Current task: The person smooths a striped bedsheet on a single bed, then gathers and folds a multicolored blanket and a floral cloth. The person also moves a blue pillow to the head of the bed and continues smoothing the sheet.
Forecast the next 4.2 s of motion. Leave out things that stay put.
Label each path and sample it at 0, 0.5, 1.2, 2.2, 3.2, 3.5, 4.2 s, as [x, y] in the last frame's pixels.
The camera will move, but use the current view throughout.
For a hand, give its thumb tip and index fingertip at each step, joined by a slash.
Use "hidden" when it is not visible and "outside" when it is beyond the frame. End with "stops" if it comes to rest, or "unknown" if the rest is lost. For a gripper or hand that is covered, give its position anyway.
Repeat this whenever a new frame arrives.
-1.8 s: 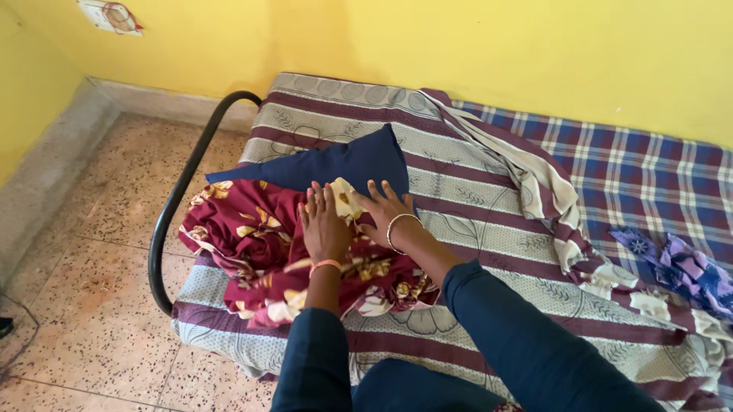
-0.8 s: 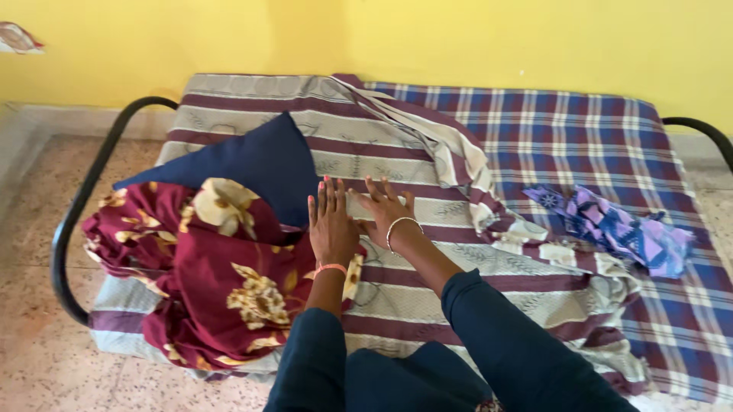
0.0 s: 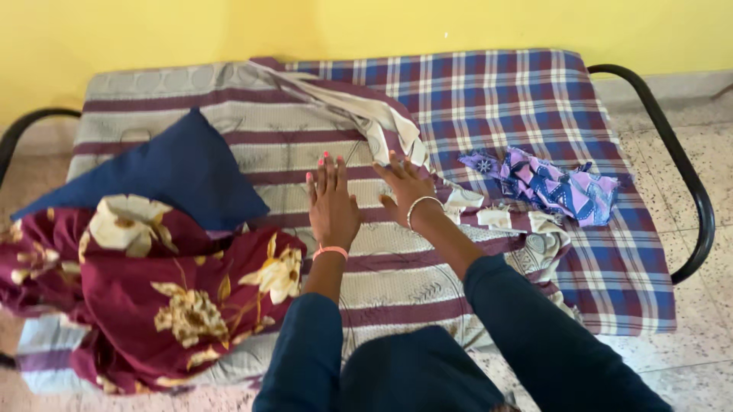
purple and blue patterned cloth: [550, 187] [550, 187] [550, 187] [506, 182] [451, 98] [414, 117] [243, 176]
left hand: [352, 196]/[338, 154] [399, 169]/[388, 125] [497, 152]/[493, 113] [490, 184]/[498, 166] [422, 113]/[424, 89] [389, 147]/[387, 112] [211, 194]/[202, 159]
right hand: [383, 200]/[374, 164] [423, 177]/[420, 143] [519, 170]/[516, 141] [518, 196]/[519, 173] [472, 120]/[461, 94] [435, 134]/[420, 107] [284, 182]/[266, 149]

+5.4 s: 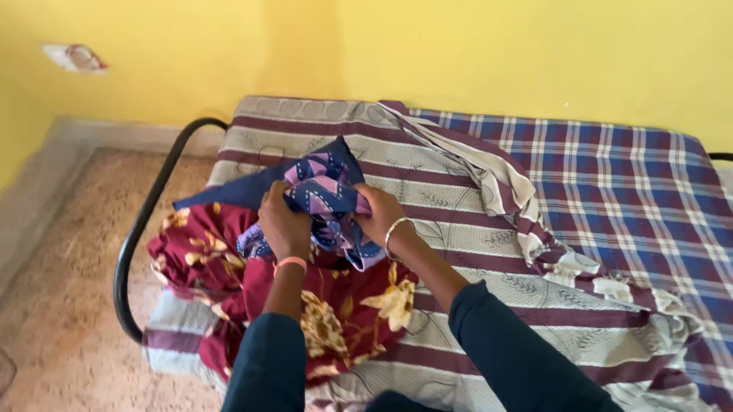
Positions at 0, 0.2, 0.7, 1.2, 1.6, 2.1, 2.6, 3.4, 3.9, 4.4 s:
purple and blue patterned cloth: [323, 208] [323, 208] [336, 225] [348, 223] [366, 214] [374, 212] [357, 215] [324, 216] [265, 203] [302, 186]
left hand: [294, 206]/[291, 189] [282, 197]/[281, 179] [281, 204]/[282, 188] [308, 195]/[309, 183] [327, 185]/[331, 172] [344, 180]/[344, 169] [365, 187]/[363, 175] [329, 188]/[322, 180] [325, 209]/[280, 178] [436, 203]/[410, 169]
right hand: [354, 219]/[352, 193] [339, 212]/[338, 190] [340, 224]/[337, 212] [355, 224]/[353, 214] [376, 214]/[377, 204] [391, 208]/[389, 197] [415, 205]/[411, 197] [392, 197]/[387, 184] [384, 213]/[363, 176] [467, 214]/[456, 184]

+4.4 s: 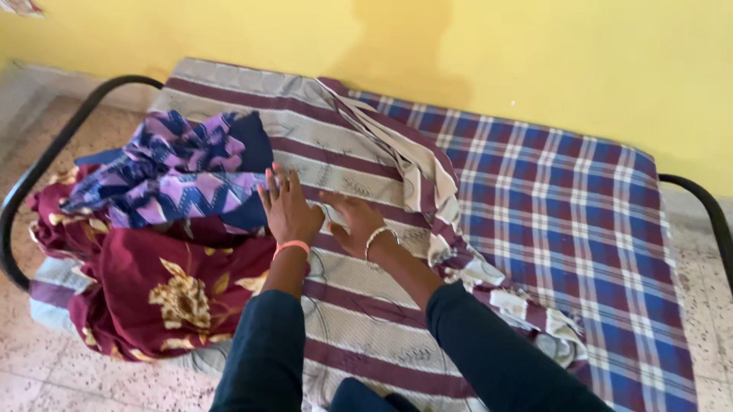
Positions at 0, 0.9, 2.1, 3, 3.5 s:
left hand: [311, 207]/[288, 168] [395, 233]/[386, 192] [504, 225]/[500, 190] [528, 226]/[518, 192] [530, 219]/[519, 189]
right hand: [329, 225]/[320, 192] [449, 267]/[454, 235] [558, 267]/[557, 245] [577, 266]/[576, 247] [554, 247]/[551, 230]

